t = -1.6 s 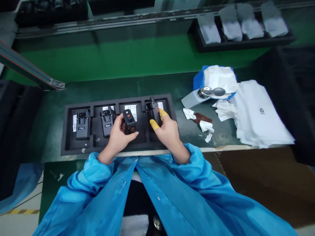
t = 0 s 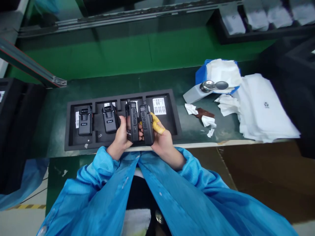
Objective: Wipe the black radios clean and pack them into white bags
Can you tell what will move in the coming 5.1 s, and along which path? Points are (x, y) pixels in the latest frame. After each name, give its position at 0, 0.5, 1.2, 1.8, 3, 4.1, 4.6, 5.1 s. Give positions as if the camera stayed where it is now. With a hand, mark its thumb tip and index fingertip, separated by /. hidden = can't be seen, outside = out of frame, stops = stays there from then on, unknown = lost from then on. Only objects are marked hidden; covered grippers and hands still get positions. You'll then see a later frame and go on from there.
black radio: (85, 121) (85, 121) (85, 121) (85, 121) (77, 120) (91, 129) (86, 127) (89, 131)
black radio: (110, 119) (110, 119) (110, 119) (110, 119) (98, 120) (104, 128) (112, 127) (111, 130)
black radio: (132, 121) (134, 122) (132, 122) (124, 100) (127, 106) stops
black radio: (147, 124) (146, 126) (146, 126) (158, 98) (160, 101) stops
left hand: (120, 114)/(138, 122) (122, 113)/(137, 126) (123, 114)/(135, 126) (132, 101)/(114, 85) (79, 121)/(78, 116) (101, 134)/(82, 123) (95, 136)/(87, 120) (79, 125)/(93, 123)
right hand: (152, 122)/(146, 113) (152, 122)/(146, 114) (151, 123)/(146, 114) (161, 98)/(165, 88) (109, 135)/(108, 120) (116, 134)/(117, 123) (119, 134)/(122, 124) (119, 134)/(123, 124)

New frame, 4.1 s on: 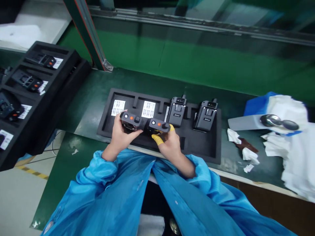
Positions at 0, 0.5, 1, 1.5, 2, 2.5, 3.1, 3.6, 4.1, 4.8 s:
black radio: (130, 121) (132, 118) (135, 125) (139, 124) (142, 124) (140, 121) (151, 126) (139, 119) (133, 117) (129, 101)
black radio: (158, 127) (164, 128) (163, 131) (163, 129) (166, 128) (174, 124) (169, 127) (159, 120) (168, 112) (152, 102)
left hand: (142, 130)/(126, 112) (144, 132)/(133, 112) (136, 116)/(140, 117) (146, 125)/(142, 118) (148, 131)/(145, 118) (130, 120)/(141, 110) (156, 148)/(137, 102) (128, 103)/(141, 111) (138, 132)/(133, 103) (131, 97)/(127, 87)
right hand: (153, 135)/(157, 124) (155, 135)/(161, 126) (155, 136)/(161, 126) (155, 136)/(162, 127) (155, 136)/(163, 126) (177, 131)/(169, 123) (173, 133)/(164, 128) (164, 114)/(157, 115) (161, 125)/(168, 108) (149, 108)/(156, 96)

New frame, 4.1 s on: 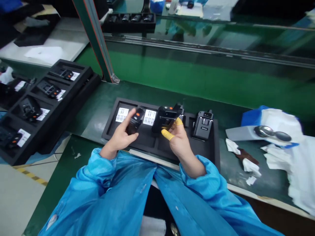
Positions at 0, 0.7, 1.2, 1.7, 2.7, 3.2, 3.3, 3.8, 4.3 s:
black radio: (135, 122) (132, 108) stops
black radio: (166, 119) (152, 111) stops
small white wipe: (232, 147) (232, 147) (232, 147) (234, 142) (270, 126) (273, 126) (269, 126) (283, 128) (263, 127)
left hand: (139, 135)/(136, 110) (134, 105)/(131, 97) unknown
right hand: (160, 130)/(167, 116) (150, 116)/(157, 106) (200, 128)/(195, 121) (244, 151)/(235, 146) (287, 134)/(269, 131) (289, 136)/(274, 132) (287, 135)/(272, 132) (302, 136)/(282, 129) (279, 138)/(260, 133)

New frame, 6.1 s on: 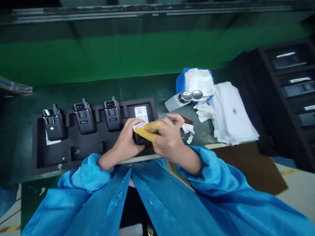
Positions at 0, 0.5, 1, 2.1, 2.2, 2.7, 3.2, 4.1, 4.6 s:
black radio: (113, 115) (113, 115) (113, 115) (113, 115) (113, 115) (113, 115) (114, 114) (118, 136) (117, 136)
black radio: (139, 135) (141, 134) (143, 135) (141, 135) (141, 134) (141, 112) (140, 110) stops
small white wipe: (138, 127) (139, 123) (146, 132) (150, 125) (154, 124) hidden hidden (115, 127) (123, 128)
left hand: (141, 141)/(145, 124) (140, 140)/(146, 123) (139, 141)/(146, 125) (141, 142)/(147, 126) (140, 141)/(147, 124) (148, 106)/(135, 86) (120, 114)/(105, 97) (118, 143)/(119, 125) (118, 144)/(119, 127)
right hand: (153, 132)/(139, 134) (157, 131)/(140, 128) (159, 131)/(143, 131) (162, 134)/(154, 137) (166, 134)/(159, 136) (196, 99)/(187, 98) (192, 102)/(183, 97) (129, 131)/(117, 131) (134, 128)/(118, 129)

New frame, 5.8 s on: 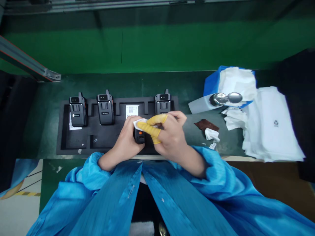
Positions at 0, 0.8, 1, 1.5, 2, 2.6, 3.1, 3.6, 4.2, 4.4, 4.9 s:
black radio: (106, 109) (106, 109) (106, 109) (106, 109) (107, 107) (113, 127) stops
black radio: (139, 132) (140, 133) (140, 130) (135, 107) (131, 104) stops
small white wipe: (139, 124) (156, 128) (163, 125) (163, 127) (154, 118) (110, 118) (116, 124) (112, 121) (108, 120) (114, 121) (123, 124)
left hand: (139, 139)/(144, 123) (138, 140)/(145, 123) (139, 138)/(144, 119) (139, 105)/(130, 86) (114, 113)/(98, 94) (116, 133)/(115, 116) stops
right hand: (155, 128)/(137, 126) (168, 136)/(154, 130) (175, 135)/(162, 126) (174, 134)/(165, 131) (166, 124)/(153, 120) (124, 123)/(112, 125) (130, 124)/(115, 126) (123, 126)/(116, 133) (121, 124)/(114, 130) (123, 127)/(117, 131) (135, 128)/(127, 131)

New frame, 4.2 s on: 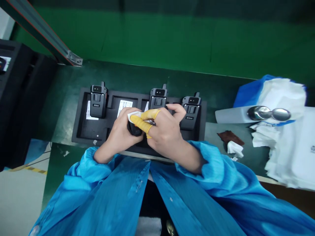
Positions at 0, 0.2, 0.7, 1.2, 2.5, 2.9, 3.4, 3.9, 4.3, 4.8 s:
black radio: (98, 101) (98, 101) (98, 101) (98, 101) (98, 101) (98, 98) (106, 121) stops
black radio: (135, 126) (138, 127) (136, 125) (137, 127) (128, 101) (123, 101) stops
small white wipe: (133, 117) (139, 118) (147, 123) (137, 119) (165, 125) (156, 122) (118, 112) (105, 119) (105, 114) (114, 119)
left hand: (139, 131)/(141, 114) (141, 131)/(143, 115) (139, 131)/(141, 115) (140, 132)/(142, 116) (130, 98)/(117, 83) (107, 101)/(96, 92) (111, 129)/(108, 110) stops
right hand: (147, 123)/(138, 128) (150, 126)/(141, 130) (160, 130)/(150, 131) (153, 126)/(141, 127) (178, 131)/(164, 125) (169, 126)/(156, 124) (130, 114)/(116, 115) (119, 121)/(105, 126) (117, 116)/(106, 119) (122, 125)/(120, 131)

